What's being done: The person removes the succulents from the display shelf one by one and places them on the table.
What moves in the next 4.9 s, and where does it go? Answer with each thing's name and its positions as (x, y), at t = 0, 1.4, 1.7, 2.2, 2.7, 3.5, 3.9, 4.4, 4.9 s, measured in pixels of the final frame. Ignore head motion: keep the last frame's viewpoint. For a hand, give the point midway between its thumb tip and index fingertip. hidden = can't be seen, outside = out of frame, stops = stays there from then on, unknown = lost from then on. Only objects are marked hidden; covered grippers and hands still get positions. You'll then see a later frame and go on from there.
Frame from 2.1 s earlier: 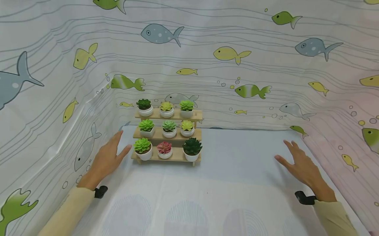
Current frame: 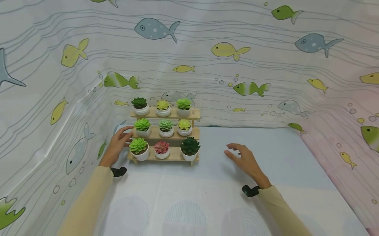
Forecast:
dark green succulent in white pot: (189, 149) (189, 149) (190, 149) (190, 149) (191, 149) (200, 144) (205, 142) (211, 138) (218, 137)
right hand: (223, 150) (188, 149) (187, 148) (186, 149) (187, 150) (196, 144) (202, 142) (208, 138) (214, 137)

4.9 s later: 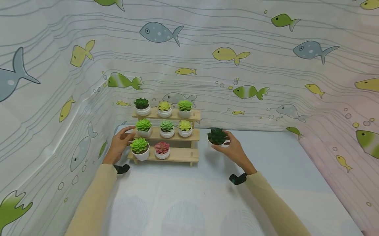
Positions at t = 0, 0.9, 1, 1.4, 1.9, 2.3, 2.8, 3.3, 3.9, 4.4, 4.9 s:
dark green succulent in white pot: (217, 138) (221, 134) (221, 134) (223, 131) (224, 131) (223, 130) (222, 131) stops
right hand: (214, 138) (218, 133) (218, 133) (219, 131) (221, 131) (221, 130) (220, 130) (219, 129) (220, 131) (221, 129) (224, 125)

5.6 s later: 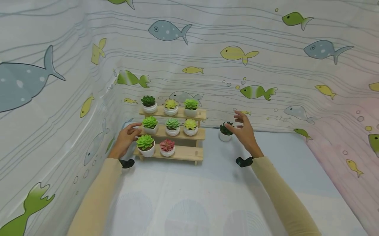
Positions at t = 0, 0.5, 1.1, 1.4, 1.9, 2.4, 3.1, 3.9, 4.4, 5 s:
right hand: (228, 118) (213, 124) (198, 132) (191, 135) (182, 141) (175, 145) (168, 147) (163, 148) stops

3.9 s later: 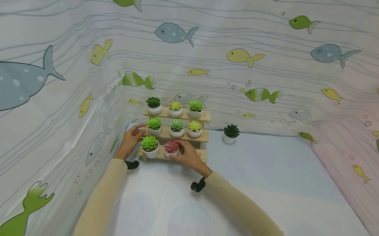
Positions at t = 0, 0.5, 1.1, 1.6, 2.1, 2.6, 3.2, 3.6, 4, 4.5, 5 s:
red succulent in white pot: (172, 149) (171, 149) (172, 149) (174, 150) (178, 150) (183, 149) (189, 148) (194, 147) (198, 147) (205, 146) (212, 146)
right hand: (167, 149) (168, 149) (167, 150) (170, 150) (173, 149) (178, 148) (185, 147) (190, 147) (194, 147) (201, 146) (209, 145)

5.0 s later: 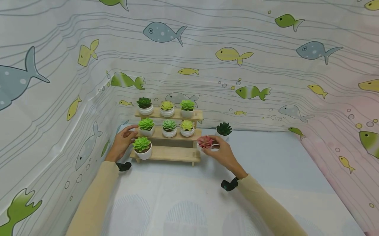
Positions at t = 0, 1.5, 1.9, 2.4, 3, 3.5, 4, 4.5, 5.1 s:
red succulent in white pot: (205, 144) (224, 141) (228, 141) (233, 139) (238, 137) (241, 137) (243, 136) stops
right hand: (201, 144) (220, 141) (224, 140) (229, 138) (235, 136) (238, 136) (241, 135) stops

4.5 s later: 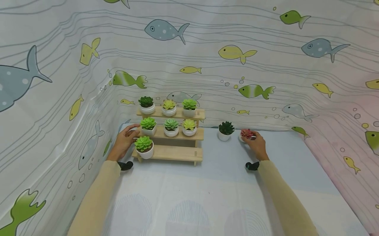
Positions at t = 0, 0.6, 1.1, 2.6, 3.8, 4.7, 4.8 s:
right hand: (244, 134) (245, 135) (246, 131) (222, 133) (195, 139) (173, 146) (170, 146)

